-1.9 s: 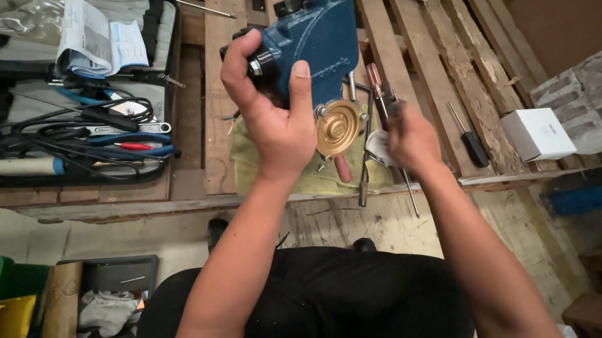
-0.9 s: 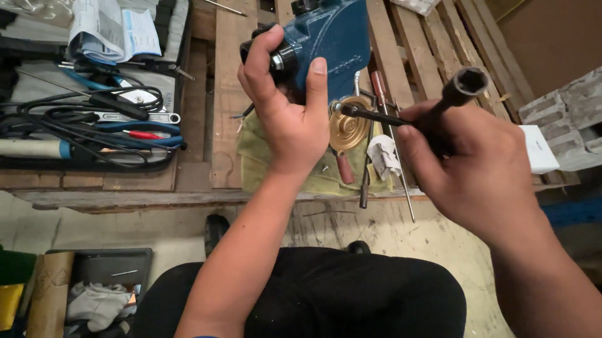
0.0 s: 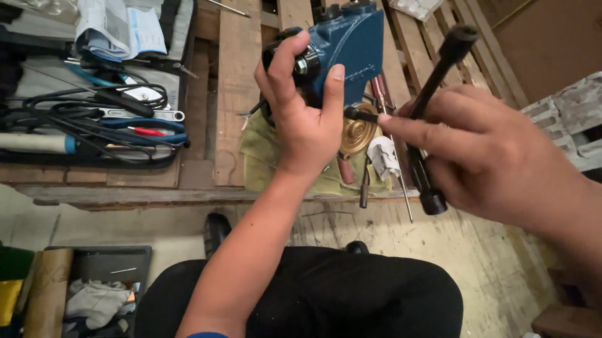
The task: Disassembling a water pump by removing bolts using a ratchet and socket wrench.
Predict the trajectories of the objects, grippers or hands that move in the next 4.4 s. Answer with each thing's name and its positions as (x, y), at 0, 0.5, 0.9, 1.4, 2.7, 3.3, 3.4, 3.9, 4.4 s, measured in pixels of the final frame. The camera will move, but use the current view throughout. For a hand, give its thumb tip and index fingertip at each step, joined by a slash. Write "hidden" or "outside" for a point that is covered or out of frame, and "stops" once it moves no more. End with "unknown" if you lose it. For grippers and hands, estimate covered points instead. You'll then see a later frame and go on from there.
blue water pump with brass cover: (339, 62) (328, 60) (326, 56) (311, 51) (328, 58) (313, 53) (311, 52) (318, 56) (323, 57)
black three-way socket wrench: (412, 120) (420, 105) (393, 113) (386, 110) (389, 122) (475, 114) (472, 114) (442, 123) (412, 126)
left hand: (334, 73)/(304, 42) (320, 67)/(284, 38) (317, 63)/(280, 35) (300, 58)/(255, 31) (323, 65)/(287, 35) (299, 57)/(258, 30) (298, 56)/(256, 31) (307, 61)/(263, 34) (313, 64)/(274, 38)
right hand: (434, 139)/(386, 122) (425, 109)/(429, 121) (401, 107)/(372, 121) (406, 115)/(379, 101) (384, 156)/(399, 149) (460, 126)/(455, 89) (460, 127)/(450, 106) (429, 133)/(421, 126) (471, 180)/(408, 119)

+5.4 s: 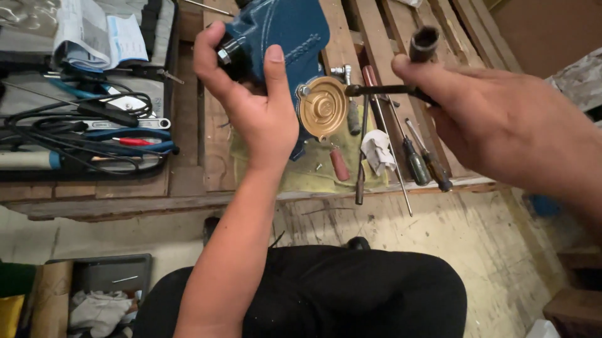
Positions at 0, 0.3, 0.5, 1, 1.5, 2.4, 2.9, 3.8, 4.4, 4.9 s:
blue water pump with brass cover: (290, 58) (289, 59) (302, 60) (329, 57) (342, 66) (306, 63) (331, 66) (327, 73) (339, 82) (339, 82)
black three-way socket wrench: (414, 88) (410, 81) (420, 106) (460, 119) (443, 127) (413, 135) (410, 135) (458, 59) (409, 12) (375, 13)
left hand: (268, 53)/(220, 33) (266, 47)/(218, 25) (280, 47)/(231, 22) (307, 51)/(266, 16) (310, 68)/(267, 40) (271, 28)/outside (312, 31)/outside (292, 31)/outside (298, 36)/outside (381, 40)/(385, 39)
right hand: (443, 112)/(404, 59) (436, 99)/(395, 44) (428, 124)/(407, 130) (414, 123)/(433, 135) (434, 138)/(432, 133) (404, 138)/(398, 131) (408, 139)/(402, 127) (451, 65)/(461, 38) (413, 21)/(422, 22) (392, 18)/(372, 1)

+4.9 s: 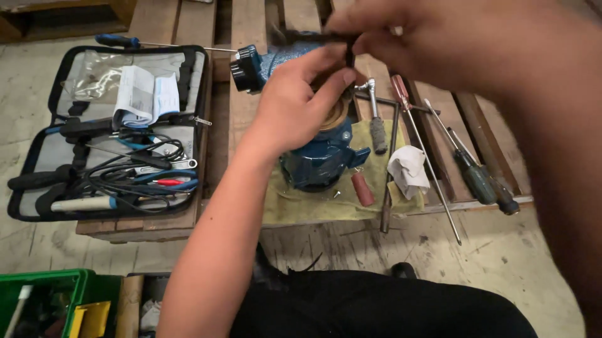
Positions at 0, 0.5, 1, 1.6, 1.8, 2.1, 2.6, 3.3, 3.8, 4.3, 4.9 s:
black three-way socket wrench: (346, 39) (345, 38) (355, 46) (360, 31) (379, 41) (359, 37) (359, 38) (361, 37) (362, 24) (375, 28) (368, 26)
left hand: (347, 71)/(360, 65) (341, 76)/(326, 102) (353, 81)/(351, 71) (353, 85)/(348, 81) (356, 87)/(342, 94) (359, 83)/(353, 84) (345, 84)/(343, 91) (316, 80)/(329, 62) (293, 85)/(320, 47) (339, 96)/(343, 65) (271, 61)/(283, 68)
right hand: (363, 42)/(343, 28) (346, 37)/(347, 41) outside/(328, 20) (381, 28)/(352, 21) (369, 12)/(355, 33) (364, 60)/(368, 10) outside/(348, 47) (349, 48)/(344, 62) (362, 36)/(345, 36) (395, 5)/(375, 9) outside/(376, 3)

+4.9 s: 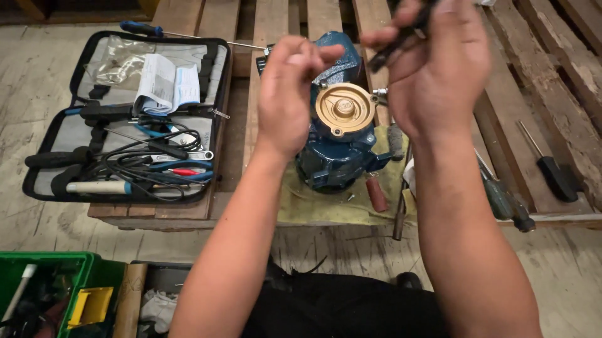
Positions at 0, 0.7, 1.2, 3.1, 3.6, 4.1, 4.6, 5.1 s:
black three-way socket wrench: (410, 30) (351, 18) (333, 17) (319, 25) (325, 59) (328, 27) (349, 44) (352, 42)
left hand: (305, 59)/(317, 67) (262, 49)/(273, 25) outside/(264, 23) (307, 47)/(301, 38) unknown
right hand: (438, 1)/(421, 8) (343, 29)/(333, 29) (330, 33)/(314, 36) (316, 46)/(315, 45) (334, 37)/(318, 58) (314, 48)/(331, 47) (365, 29)/(343, 30) (369, 28)/(348, 29)

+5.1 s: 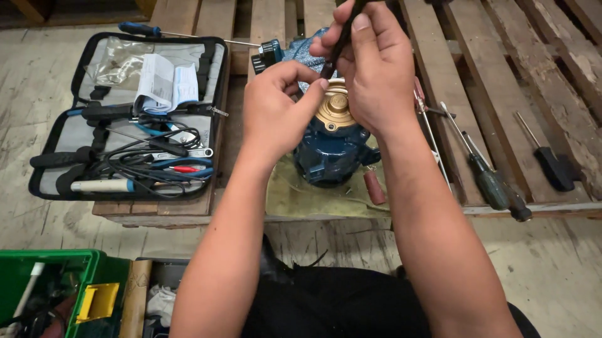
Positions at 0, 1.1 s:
black three-way socket wrench: (344, 33) (349, 53)
left hand: (322, 83)/(321, 89) (315, 110)/(327, 95)
right hand: (360, 18)/(340, 20) (355, 18)/(346, 41)

